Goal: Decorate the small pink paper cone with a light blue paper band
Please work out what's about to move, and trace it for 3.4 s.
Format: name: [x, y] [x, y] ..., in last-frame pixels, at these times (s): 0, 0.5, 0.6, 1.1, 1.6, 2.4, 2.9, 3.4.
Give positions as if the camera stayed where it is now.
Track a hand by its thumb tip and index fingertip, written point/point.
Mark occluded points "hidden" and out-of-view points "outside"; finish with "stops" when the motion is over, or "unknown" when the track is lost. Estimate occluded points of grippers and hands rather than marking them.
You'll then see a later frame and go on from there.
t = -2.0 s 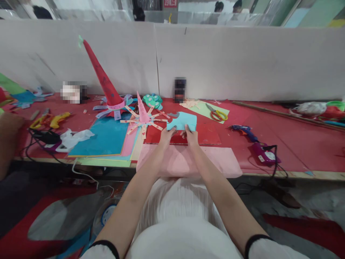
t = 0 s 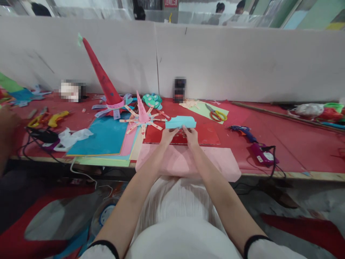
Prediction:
left hand: [175, 124]/[174, 122] [176, 125]/[175, 123] [177, 126]/[176, 123] [183, 130]/[183, 134] [184, 130]/[183, 135] [180, 127]/[181, 128] [182, 127]/[182, 131] [180, 127]/[183, 134]
right hand: [183, 125]/[183, 129] [182, 125]/[182, 131] [182, 125]/[182, 130] [191, 122]/[189, 128] [195, 121]/[194, 128] [182, 126]/[184, 133] [189, 123]/[189, 129] [193, 122]/[193, 128]

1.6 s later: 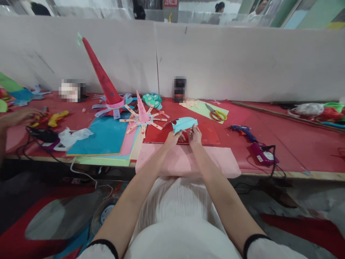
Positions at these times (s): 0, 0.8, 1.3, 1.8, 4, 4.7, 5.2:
light blue paper sheet: [185, 124] [180, 125] [181, 125] [183, 124] [178, 124] stops
scissors with red and yellow handles: [216, 113] [216, 113] [216, 113] [216, 113] hidden [202, 122] [198, 131]
left hand: [184, 130]/[183, 135] [180, 127]/[181, 127] [182, 127]/[183, 130] [181, 127]/[183, 134] [176, 128]/[178, 132] stops
right hand: [195, 121]/[194, 128] [182, 126]/[185, 133] [189, 122]/[189, 129] [193, 121]/[193, 128] unknown

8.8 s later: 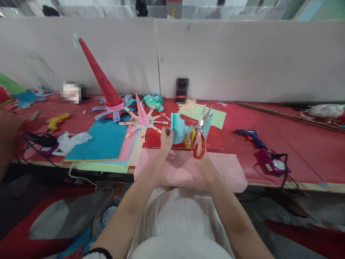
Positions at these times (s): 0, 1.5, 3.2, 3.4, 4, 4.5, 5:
light blue paper sheet: [186, 127] [170, 87] [182, 114] [179, 113] [184, 114] [177, 110] [181, 112]
scissors with red and yellow handles: [198, 135] [180, 141] [189, 144] [193, 144] [190, 143] stops
left hand: [173, 131]/[170, 131] [166, 94]/[165, 89] [181, 120]/[176, 124] [180, 120]/[176, 123] [183, 123]/[178, 123] [180, 121]/[177, 123] [183, 122]/[180, 125]
right hand: [199, 132]/[195, 129] [174, 138]/[177, 136] [184, 143]/[191, 140] [186, 144]/[191, 140] stops

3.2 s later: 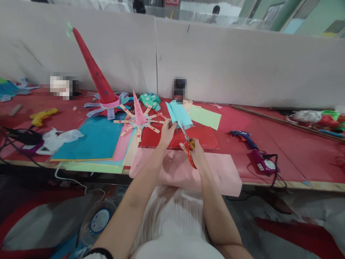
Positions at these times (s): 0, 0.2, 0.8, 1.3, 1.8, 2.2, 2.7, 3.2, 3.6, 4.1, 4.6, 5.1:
left hand: [179, 121]/[174, 124] [178, 120]/[173, 123] [180, 123]/[176, 123] [178, 121]/[175, 123] [181, 122]/[178, 125] [182, 123]/[179, 126] [183, 124]/[179, 127] [182, 124]/[180, 126] [183, 123]/[180, 126] [183, 124]/[181, 125] [178, 121]/[177, 122] [181, 123]/[179, 123]

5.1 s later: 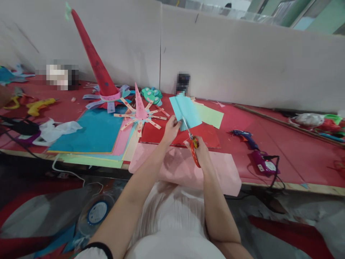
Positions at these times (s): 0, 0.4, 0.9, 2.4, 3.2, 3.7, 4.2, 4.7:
right hand: [185, 140]/[191, 138] [185, 140]/[191, 139] [185, 141]/[191, 141] [185, 141]/[191, 139] [186, 141]/[190, 141] [185, 143]/[189, 139] [192, 137]/[189, 143] [189, 138]/[190, 144]

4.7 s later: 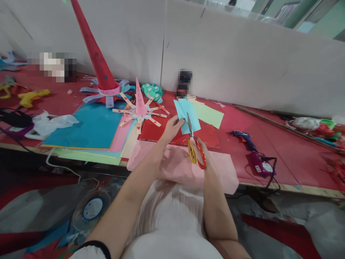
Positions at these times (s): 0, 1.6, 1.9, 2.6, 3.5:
left hand: [186, 119]/[184, 121] [181, 113]/[177, 118] [184, 115]/[179, 121] [187, 118]/[184, 121] [185, 117]/[184, 119]

